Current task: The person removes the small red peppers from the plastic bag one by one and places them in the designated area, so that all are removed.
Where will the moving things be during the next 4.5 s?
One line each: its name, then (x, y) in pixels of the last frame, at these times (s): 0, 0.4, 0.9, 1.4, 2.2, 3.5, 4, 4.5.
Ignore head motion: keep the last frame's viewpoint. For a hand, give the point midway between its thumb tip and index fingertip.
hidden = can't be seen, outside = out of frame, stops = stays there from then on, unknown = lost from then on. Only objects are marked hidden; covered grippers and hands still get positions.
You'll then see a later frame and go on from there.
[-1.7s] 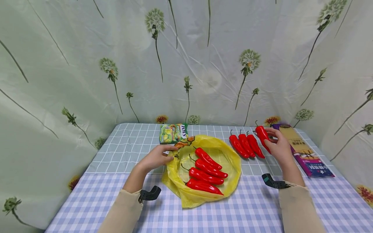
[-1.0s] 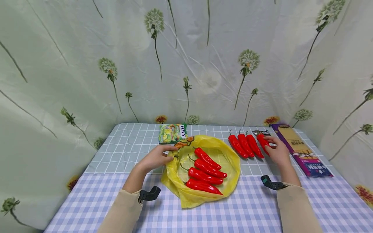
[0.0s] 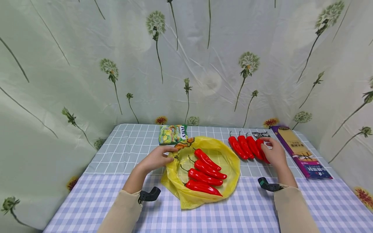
small red pepper: (206, 159) (206, 159) (206, 159) (206, 159) (206, 159) (207, 157) (212, 159) (226, 159)
right hand: (261, 142) (252, 138) (237, 139) (221, 146) (208, 159) (206, 158) (212, 159) (224, 157)

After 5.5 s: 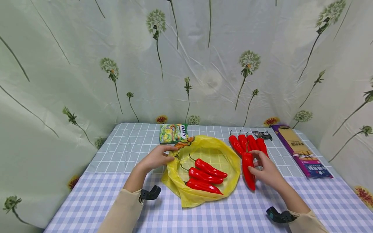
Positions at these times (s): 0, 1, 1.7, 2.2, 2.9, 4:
right hand: (248, 162) (246, 167) (247, 162) (237, 156) (216, 161) (202, 166)

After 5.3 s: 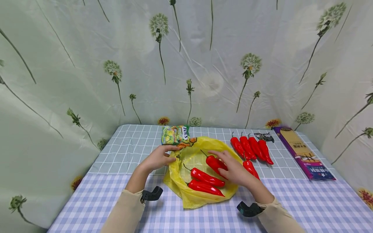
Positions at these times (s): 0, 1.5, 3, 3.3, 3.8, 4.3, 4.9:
small red pepper: (217, 166) (256, 169) (261, 178) stops
right hand: (212, 163) (253, 161) (258, 172) (258, 170) (243, 165) (217, 170) (202, 174)

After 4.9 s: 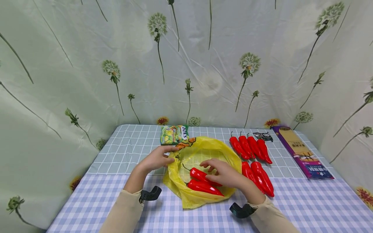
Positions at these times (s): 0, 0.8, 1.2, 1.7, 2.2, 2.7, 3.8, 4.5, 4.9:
small red pepper: (202, 176) (202, 176) (204, 174) (211, 169) (228, 164) (248, 167) (270, 169) (272, 173) (272, 174)
right hand: (201, 173) (201, 177) (202, 173) (206, 166) (223, 159) (243, 160) (266, 163) (268, 167) (269, 168)

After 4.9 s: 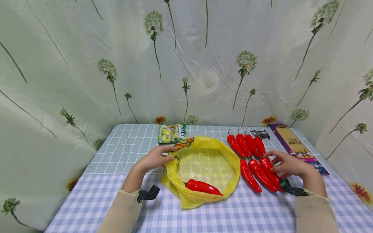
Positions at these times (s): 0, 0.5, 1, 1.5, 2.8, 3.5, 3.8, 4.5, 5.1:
small red pepper: (203, 187) (203, 187) (203, 187) (203, 187) (203, 187) (202, 185) (206, 181) (213, 175) (220, 169)
right hand: (266, 166) (267, 162) (256, 148) (234, 150) (196, 183) (198, 184) (201, 178) (207, 172) (213, 164)

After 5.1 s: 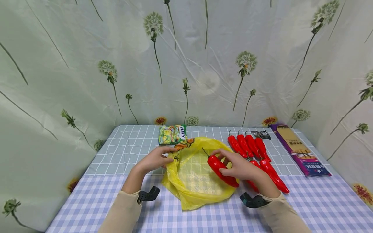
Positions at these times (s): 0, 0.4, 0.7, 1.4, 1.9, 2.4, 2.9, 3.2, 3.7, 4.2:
small red pepper: (220, 170) (232, 162) (243, 155) (262, 154) (272, 159) (279, 164) (282, 168) (282, 170) stops
right hand: (213, 165) (226, 156) (239, 149) (257, 147) (268, 152) (274, 159) (279, 164) (280, 167) (280, 169) (277, 167)

